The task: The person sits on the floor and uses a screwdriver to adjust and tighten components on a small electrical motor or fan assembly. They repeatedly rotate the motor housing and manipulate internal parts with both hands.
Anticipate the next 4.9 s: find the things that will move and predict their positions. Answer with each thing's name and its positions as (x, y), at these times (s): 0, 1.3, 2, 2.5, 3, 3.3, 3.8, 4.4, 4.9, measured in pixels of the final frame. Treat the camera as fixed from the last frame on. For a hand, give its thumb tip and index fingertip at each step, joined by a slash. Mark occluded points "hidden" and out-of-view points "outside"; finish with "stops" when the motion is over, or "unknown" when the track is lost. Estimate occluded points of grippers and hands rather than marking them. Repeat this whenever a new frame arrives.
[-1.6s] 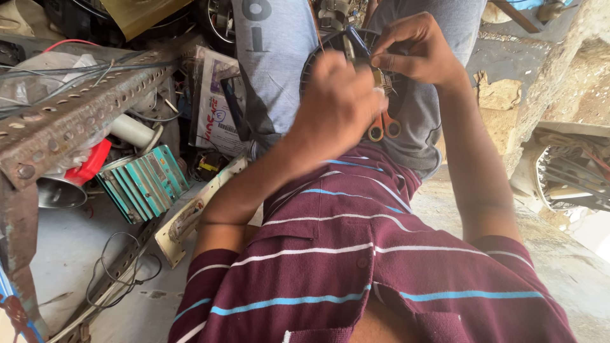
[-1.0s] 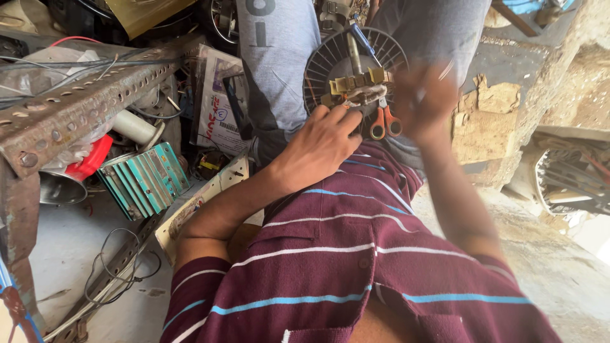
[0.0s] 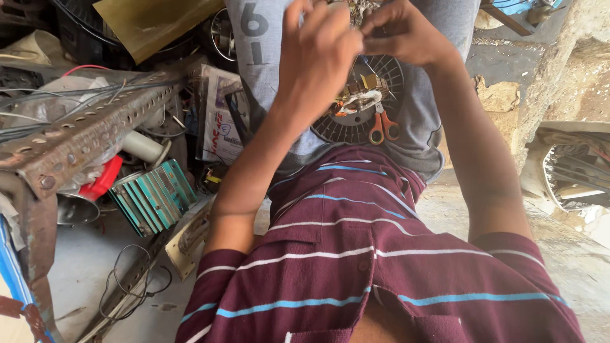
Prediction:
left hand: (356, 45)/(353, 42) (364, 35)/(356, 36) (342, 79)/(329, 79) (363, 10)/(362, 6) (363, 34)/(354, 31) (366, 137)/(358, 135) (339, 79)/(331, 80) (364, 71)/(362, 75) (340, 107)/(334, 112)
right hand: (360, 48)/(357, 42) (355, 50)/(350, 39) (353, 125)/(353, 103) (358, 42)/(358, 33) (352, 59)/(347, 51) (371, 63)/(367, 54) (349, 131)/(349, 104) (363, 54)/(357, 47) (355, 125)/(352, 105)

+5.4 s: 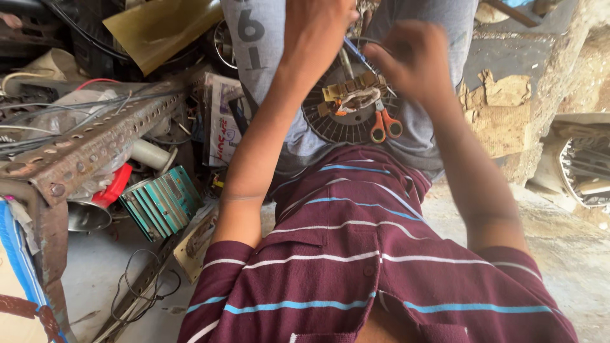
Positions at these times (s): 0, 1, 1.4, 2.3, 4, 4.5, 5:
motor stator with copper windings: (355, 94) (352, 94) (369, 93) (352, 92) (354, 95) (354, 94) (369, 115)
left hand: (359, 7)/(352, 1) (346, 40)/(335, 37) (366, 64)/(358, 65) (347, 14)/(338, 14) (348, 32)/(345, 30) (361, 128)/(361, 124) (326, 114)/(325, 117)
right hand: (361, 62)/(373, 56) (358, 114)/(370, 111) (359, 59)/(350, 50) (371, 87)/(378, 87) (356, 61)/(347, 48) (368, 74)/(356, 71) (363, 138)/(363, 128)

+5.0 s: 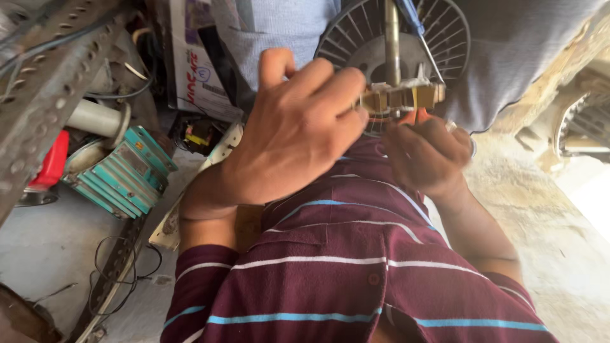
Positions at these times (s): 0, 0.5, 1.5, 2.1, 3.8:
motor stator with copper windings: (400, 97) (418, 125) (415, 138) (407, 124) (390, 63)
left hand: (349, 125)/(346, 126) (369, 77)/(349, 91) (395, 42)/(386, 46) (408, 33)/(408, 11) outside
right hand: (385, 130)/(390, 124) (387, 146)/(388, 133) (476, 100)/(465, 103) (417, 80)/(421, 76) outside

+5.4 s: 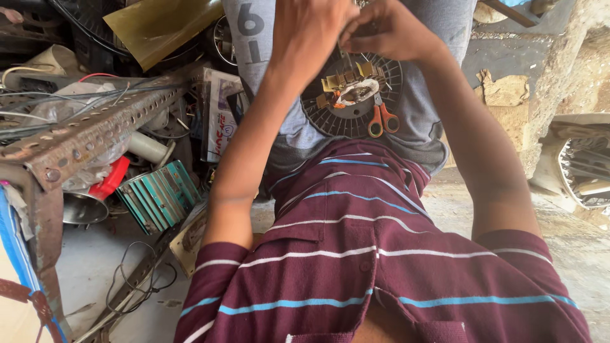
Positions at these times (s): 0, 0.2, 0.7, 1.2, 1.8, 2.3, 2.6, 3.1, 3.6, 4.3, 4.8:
motor stator with copper windings: (352, 85) (367, 82) (356, 86) (354, 87) (357, 85) (350, 88) (367, 85) (356, 88) (352, 88) (352, 86) (359, 87)
left hand: (355, 24)/(344, 25) (364, 105)/(363, 107) (337, 71)/(327, 73) (353, 39)/(350, 24) (339, 106)/(335, 108) (348, 25)/(338, 18) (363, 100)/(360, 93) (331, 84)/(327, 88) (356, 22)/(358, 11) (337, 54)/(321, 51) (357, 58)/(351, 62)
right hand: (348, 49)/(343, 41) (367, 60)/(360, 54) (358, 122)/(352, 96) (354, 31)/(349, 19) (354, 122)/(351, 104) (349, 47)/(361, 38) (365, 60)/(358, 55) (354, 114)/(349, 97) (351, 40)/(351, 30) (353, 122)/(350, 101) (355, 53)/(351, 46)

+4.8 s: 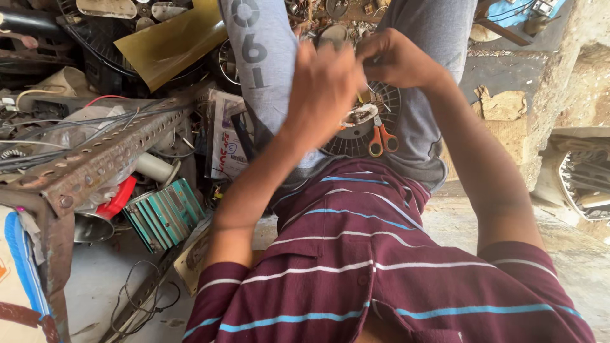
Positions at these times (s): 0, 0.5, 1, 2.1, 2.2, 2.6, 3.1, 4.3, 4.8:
left hand: (356, 82)/(351, 86) (336, 115)/(327, 119) unknown
right hand: (355, 76)/(350, 70) (355, 134)/(350, 118) (354, 71)/(359, 59) (352, 69)/(351, 60) (357, 77)/(352, 71) (361, 131)/(354, 117) (354, 71)/(357, 59) (356, 78)/(350, 72) (356, 138)/(352, 126)

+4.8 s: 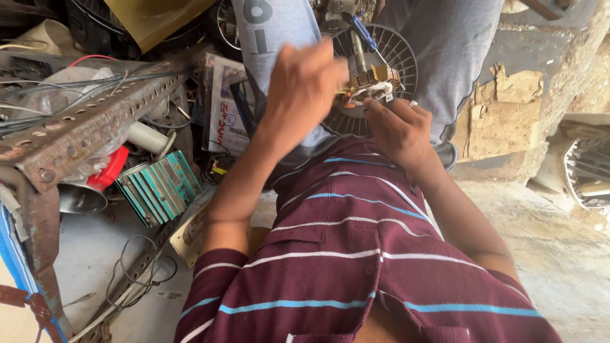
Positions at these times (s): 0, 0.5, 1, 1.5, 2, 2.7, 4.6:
motor stator with copper windings: (368, 84) (369, 83) (371, 83) (364, 85) (364, 84) (362, 82) (360, 99)
left hand: (340, 76)/(334, 82) (362, 22)/(360, 24) (350, 89)/(339, 91) (358, 21)/(341, 19) (350, 39)/(334, 33) (343, 53)/(331, 43) (352, 30)/(352, 28)
right hand: (365, 116)/(362, 102) (365, 39)/(360, 31) (364, 120)/(360, 100) (382, 31)/(391, 25) (354, 125)/(358, 118) (359, 103)/(360, 95) (357, 70)/(353, 61)

